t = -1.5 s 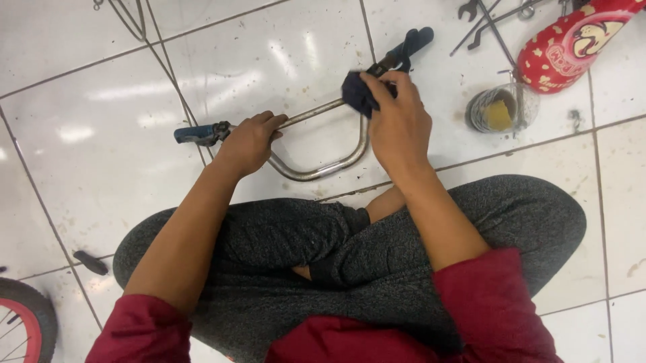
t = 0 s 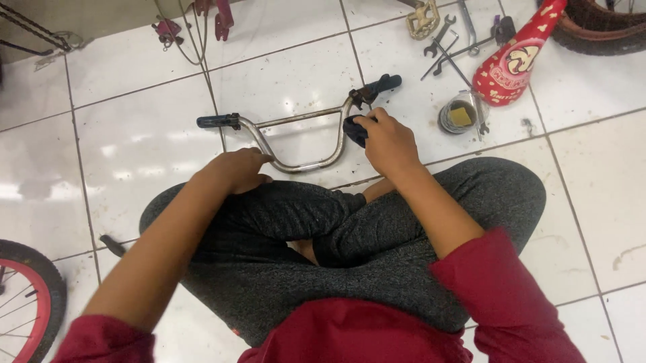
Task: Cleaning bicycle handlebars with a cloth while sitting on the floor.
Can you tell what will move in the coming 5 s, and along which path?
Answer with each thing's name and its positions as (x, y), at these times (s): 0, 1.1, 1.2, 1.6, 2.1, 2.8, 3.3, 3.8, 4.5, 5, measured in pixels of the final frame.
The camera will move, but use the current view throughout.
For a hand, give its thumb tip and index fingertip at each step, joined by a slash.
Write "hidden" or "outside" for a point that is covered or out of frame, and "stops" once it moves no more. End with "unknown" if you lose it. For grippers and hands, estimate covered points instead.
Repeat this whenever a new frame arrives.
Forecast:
chrome bicycle handlebar with blue grips: (299, 118) (306, 134) (306, 130) (303, 119) (296, 117) (302, 113) (305, 106) (297, 109) (289, 102) (291, 115)
dark navy cleaning cloth: (355, 129) (351, 97) (349, 104) (367, 91) (363, 77) (357, 76) (352, 70) (353, 53) (357, 48) (361, 69)
left hand: (270, 179)/(269, 160) (286, 149)/(296, 139) (290, 144)/(298, 137) (288, 135)/(293, 132) (285, 129)/(288, 130) (293, 123)/(290, 128) (308, 118)/(305, 122) (302, 124)/(300, 125) (301, 115)/(298, 114) (302, 126)/(297, 125)
right hand: (372, 137)/(359, 123) (363, 102)/(351, 100) (365, 111)/(349, 107) (380, 109)/(363, 99) (374, 90)/(366, 78) (362, 94)/(352, 79) (360, 89)/(344, 75) (361, 68)/(353, 55) (361, 63)/(361, 41) (373, 79)/(368, 66)

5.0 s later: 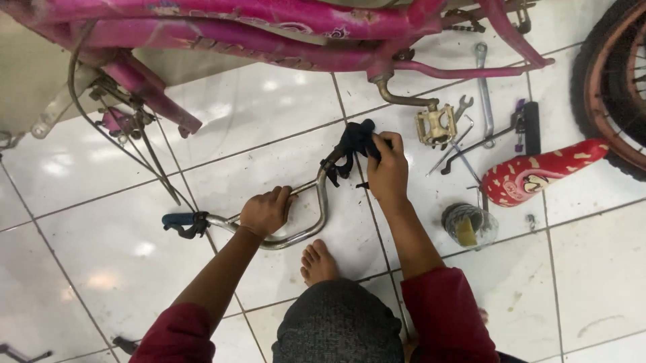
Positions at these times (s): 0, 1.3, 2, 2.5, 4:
chrome bicycle handlebar with blue grips: (281, 198) (285, 177) (300, 177) stops
dark navy cleaning cloth: (360, 139) (317, 176) (272, 187) (277, 191) (241, 197)
left hand: (292, 197)/(286, 192) (244, 200)/(248, 186) (256, 196)/(259, 184) (259, 202)/(244, 206) (247, 215)/(238, 185)
right hand: (374, 151)/(369, 137) (317, 196)/(307, 178) (289, 197)/(273, 179) (284, 209)/(269, 189) (252, 212)/(232, 196)

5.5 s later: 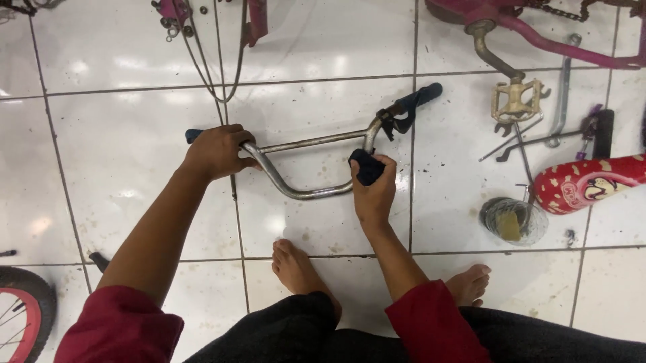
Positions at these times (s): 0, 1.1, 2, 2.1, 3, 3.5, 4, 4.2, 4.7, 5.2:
chrome bicycle handlebar with blue grips: (312, 142) (306, 149) (312, 150) (313, 149) (317, 142) (308, 147) (289, 154) (276, 162) (274, 161) (275, 155)
dark navy cleaning cloth: (366, 166) (358, 144) (342, 136) (350, 135) (368, 151) (353, 155) (341, 165) (318, 178) (313, 150) (295, 112)
left hand: (256, 163)/(249, 143) (251, 166)/(246, 148) (261, 167)/(257, 148) (262, 166)/(257, 147) (283, 169)/(279, 136) (292, 152)/(284, 154) (271, 167)/(267, 171) (259, 179)/(259, 182) (260, 173)/(259, 174) (264, 166)/(262, 167)
right hand: (351, 164)/(373, 158) (356, 152)/(352, 123) (336, 148)/(327, 123) (344, 146)/(335, 121) (365, 152)/(358, 133) (351, 160)/(343, 141) (339, 168)/(334, 149) (318, 187)/(310, 166) (314, 158)/(301, 140) (294, 116)/(280, 99)

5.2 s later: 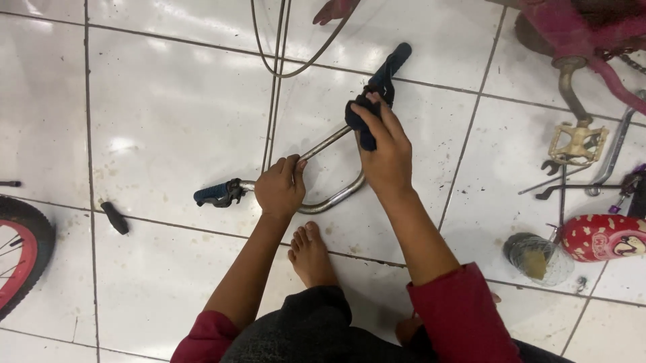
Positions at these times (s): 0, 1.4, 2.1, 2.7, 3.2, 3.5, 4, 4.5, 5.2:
chrome bicycle handlebar with blue grips: (315, 150) (337, 131) (334, 137) (331, 139) (330, 142) (327, 146) (328, 147) (329, 144) (332, 143)
dark navy cleaning cloth: (362, 120) (287, 159) (313, 188) (360, 182) (389, 158) (405, 163) (395, 155) (375, 132) (394, 156)
left hand: (302, 161)/(297, 159) (255, 174)/(247, 161) (255, 179)/(248, 165) (251, 182)/(246, 169) (250, 186)/(246, 173) (248, 189)/(243, 174) (249, 194)/(245, 178) (253, 187)/(249, 173) (253, 187)/(248, 173)
right hand: (359, 123)/(351, 103) (290, 162)/(273, 147) (313, 201)/(300, 195) (365, 195)/(351, 189) (395, 173)/(384, 151) (403, 171)/(402, 152) (395, 167)/(392, 144) (381, 144)/(369, 126) (392, 167)/(389, 149)

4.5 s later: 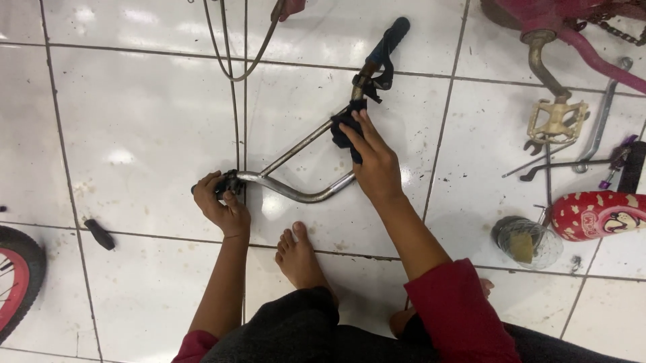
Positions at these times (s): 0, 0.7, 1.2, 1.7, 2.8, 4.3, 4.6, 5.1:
dark navy cleaning cloth: (347, 129) (370, 151) (363, 124) (366, 130) (355, 171) (353, 153) (349, 172) (330, 186)
right hand: (355, 140)/(339, 123) (369, 162)/(364, 145) (364, 123)/(361, 126) (358, 142)/(373, 129) (361, 173)/(346, 158) (365, 158)/(346, 140) (354, 176)/(342, 156) (337, 191)/(320, 176)

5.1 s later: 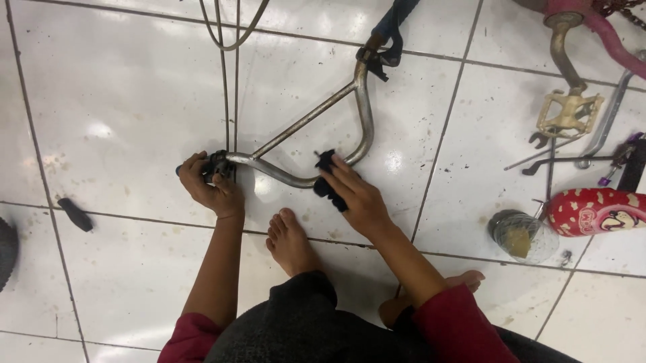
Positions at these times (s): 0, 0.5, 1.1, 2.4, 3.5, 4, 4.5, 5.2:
chrome bicycle handlebar with blue grips: (305, 121) (306, 121) (310, 121) (330, 98) (328, 97) (333, 98) (335, 94) (337, 100)
dark navy cleaning cloth: (328, 179) (338, 173) (344, 170) (329, 174) (326, 182) (327, 173) (264, 161) (272, 161)
left hand: (219, 179)/(210, 162) (220, 181)/(206, 169) (227, 178)/(212, 170) (260, 165)/(245, 164) (260, 166)/(244, 167) (262, 165)/(247, 166) (257, 167)/(249, 166) (264, 172)/(248, 172)
right hand: (335, 184)/(318, 168) (344, 179)/(330, 157) (353, 174)/(334, 156) (327, 183)/(318, 160) (331, 191)/(321, 163) (330, 179)/(315, 158) (270, 162)/(248, 148) (284, 173)/(256, 153)

